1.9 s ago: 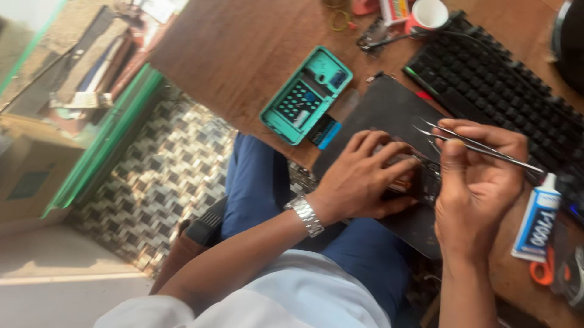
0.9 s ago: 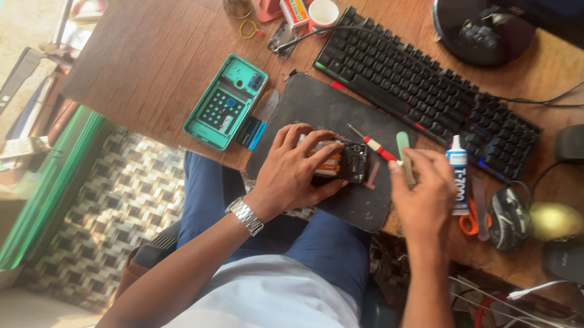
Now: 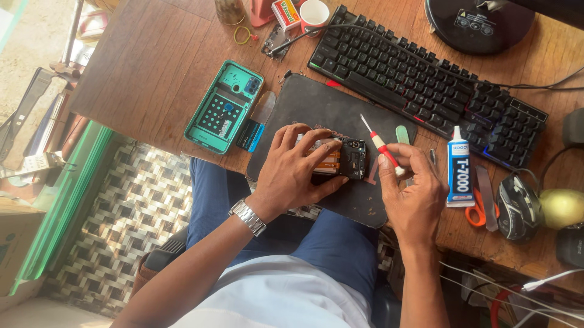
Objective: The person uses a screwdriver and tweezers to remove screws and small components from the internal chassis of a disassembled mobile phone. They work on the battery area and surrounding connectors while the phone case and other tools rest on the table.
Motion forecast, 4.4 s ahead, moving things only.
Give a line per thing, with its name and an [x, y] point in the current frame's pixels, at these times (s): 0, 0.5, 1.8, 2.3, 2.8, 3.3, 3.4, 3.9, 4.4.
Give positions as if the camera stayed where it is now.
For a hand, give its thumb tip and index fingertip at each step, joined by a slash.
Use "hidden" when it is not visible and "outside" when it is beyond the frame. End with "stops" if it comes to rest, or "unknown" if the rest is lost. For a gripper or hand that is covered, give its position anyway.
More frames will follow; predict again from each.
red and white screwdriver: [382, 148] [402, 158] [368, 169] [365, 173] [363, 175] [372, 174] [376, 175] [399, 171] [390, 166]
left hand: [343, 180]/[340, 142] [345, 182]/[339, 144] [342, 182]/[340, 144] [342, 185]/[340, 147] [342, 186]/[341, 147] [346, 182]/[345, 144] [348, 185]/[345, 145] [351, 185]/[347, 139] [350, 176]/[345, 126]
right hand: [382, 156]/[391, 147] [394, 158]/[407, 153] [358, 169]/[368, 153] [354, 172]/[364, 157] [358, 173]/[366, 165] [367, 171]/[380, 164] [372, 172]/[386, 164] [412, 169]/[420, 164] [401, 168]/[409, 164]

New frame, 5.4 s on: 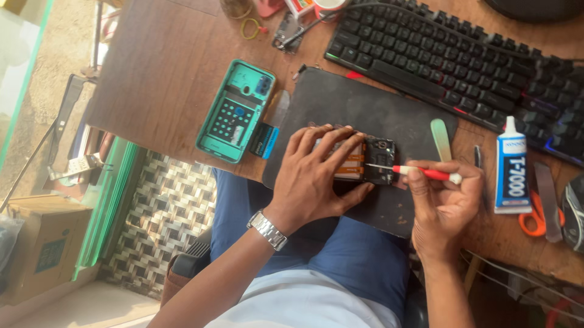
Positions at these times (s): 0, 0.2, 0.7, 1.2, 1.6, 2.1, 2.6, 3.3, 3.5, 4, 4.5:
red and white screwdriver: [415, 171] [419, 173] [423, 178] [426, 182] [429, 192] [424, 210] [419, 211] [428, 199] [418, 172] stops
opened phone chassis with battery: [352, 159] [355, 159] [358, 164] [359, 167] [357, 168] [350, 175] [348, 176] [347, 177] [342, 185] stops
left hand: [368, 188]/[361, 132] [371, 188]/[364, 134] [374, 192]/[369, 140] [374, 194]/[369, 145] [372, 195]/[367, 145] [356, 205]/[359, 154] [348, 207]/[358, 151] [351, 203]/[360, 156] [349, 205]/[340, 145] [229, 283]/[149, 133] [239, 321]/[189, 175]
right hand: [414, 171]/[441, 165] [416, 174]/[443, 166] [416, 177]/[449, 165] [419, 183]/[452, 167] [424, 191]/[446, 184] [410, 210]/[437, 206] [410, 208]/[430, 205] [419, 200]/[445, 205] [413, 184]/[434, 187] [409, 178]/[425, 171] [406, 176]/[421, 171]

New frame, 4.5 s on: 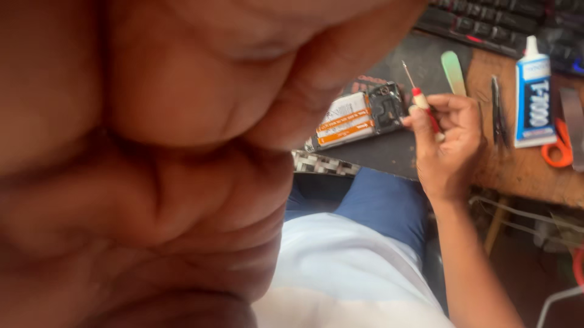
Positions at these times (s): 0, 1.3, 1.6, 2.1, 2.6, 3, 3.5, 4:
red and white screwdriver: [422, 103] [421, 102] [421, 102] [439, 131] [443, 143] [414, 132] [409, 130] [403, 127]
opened phone chassis with battery: [353, 118] [353, 118] [353, 118] [341, 113] [355, 111] stops
left hand: [240, 205]/[177, 73] [154, 196]/[127, 44] [117, 224]/[82, 47] [363, 135]/[339, 64] [368, 140]/[363, 79] [367, 140]/[364, 84] stops
right hand: [415, 109]/[430, 101] [413, 111]/[431, 100] [412, 111]/[428, 100] [424, 135]/[447, 127] [426, 139]/[452, 132] [406, 132]/[428, 127] [403, 131]/[423, 125] [399, 128]/[403, 120]

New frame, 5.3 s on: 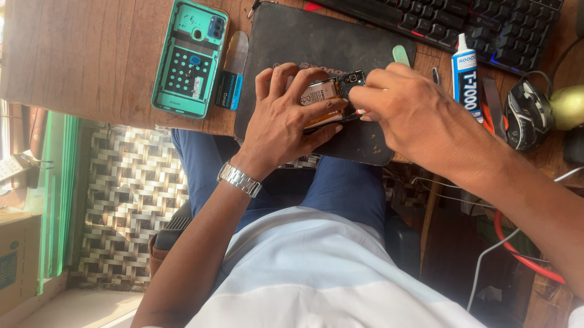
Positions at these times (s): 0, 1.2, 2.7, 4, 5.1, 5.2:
left hand: [339, 130]/[342, 106] [339, 130]/[342, 106] [337, 130]/[337, 85] [336, 132]/[332, 64] [337, 130]/[335, 80] [336, 131]/[336, 85]
right hand: [366, 115]/[364, 107] [368, 115]/[390, 114] [361, 123]/[365, 106] [362, 122]/[363, 106] [369, 121]/[380, 114] [363, 125]/[360, 108]

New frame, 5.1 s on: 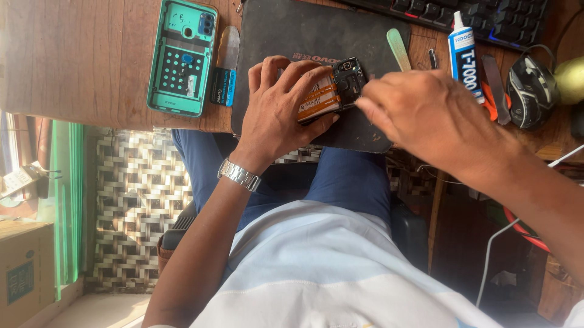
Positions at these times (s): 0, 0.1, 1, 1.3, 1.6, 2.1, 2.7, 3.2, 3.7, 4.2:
black metal tweezers: [433, 60] [433, 60] [433, 60] [433, 60] [433, 60] [433, 60] [517, 57] [423, 92] [392, 106] [381, 103]
red and white screwdriver: hidden hidden [388, 103] [437, 68] [440, 63] [425, 56] stops
right hand: [365, 108]/[376, 100] [359, 112]/[354, 95] [383, 108]/[385, 96] [430, 75]/[440, 62] [434, 58]/[450, 58] [445, 90]/[455, 84] [479, 81]/[489, 81] [398, 98]/[409, 89] [371, 110]/[381, 102] [365, 109]/[376, 99]

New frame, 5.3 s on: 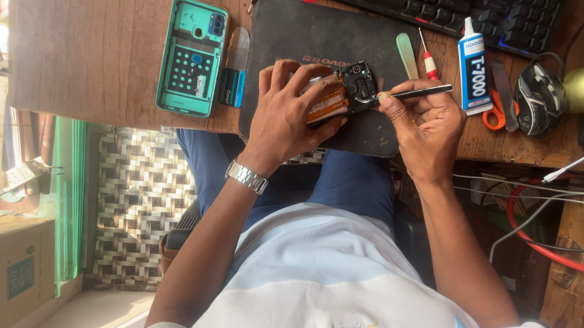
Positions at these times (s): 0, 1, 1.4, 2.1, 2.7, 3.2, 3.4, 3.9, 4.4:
black metal tweezers: [409, 95] [219, 44] [215, 55] outside [333, 64] [342, 68] [379, 81] stops
opened phone chassis with battery: [331, 95] [343, 88] [341, 86] [331, 93] [328, 96] [328, 102] [340, 103] stops
left hand: [342, 124]/[334, 85] [339, 122]/[337, 73] [343, 122]/[342, 71] [344, 121]/[338, 75] [343, 120]/[322, 49] [344, 126]/[339, 67] [350, 124]/[344, 68] [353, 125]/[341, 74] [349, 126]/[338, 74]
right hand: [382, 97]/[394, 87] [205, 62]/[210, 49] [205, 70]/[206, 55] [322, 16]/outside [339, 74]/[337, 56] [353, 96]/[364, 65] [393, 109]/[406, 82] [392, 116]/[401, 93] [388, 121]/[397, 99]

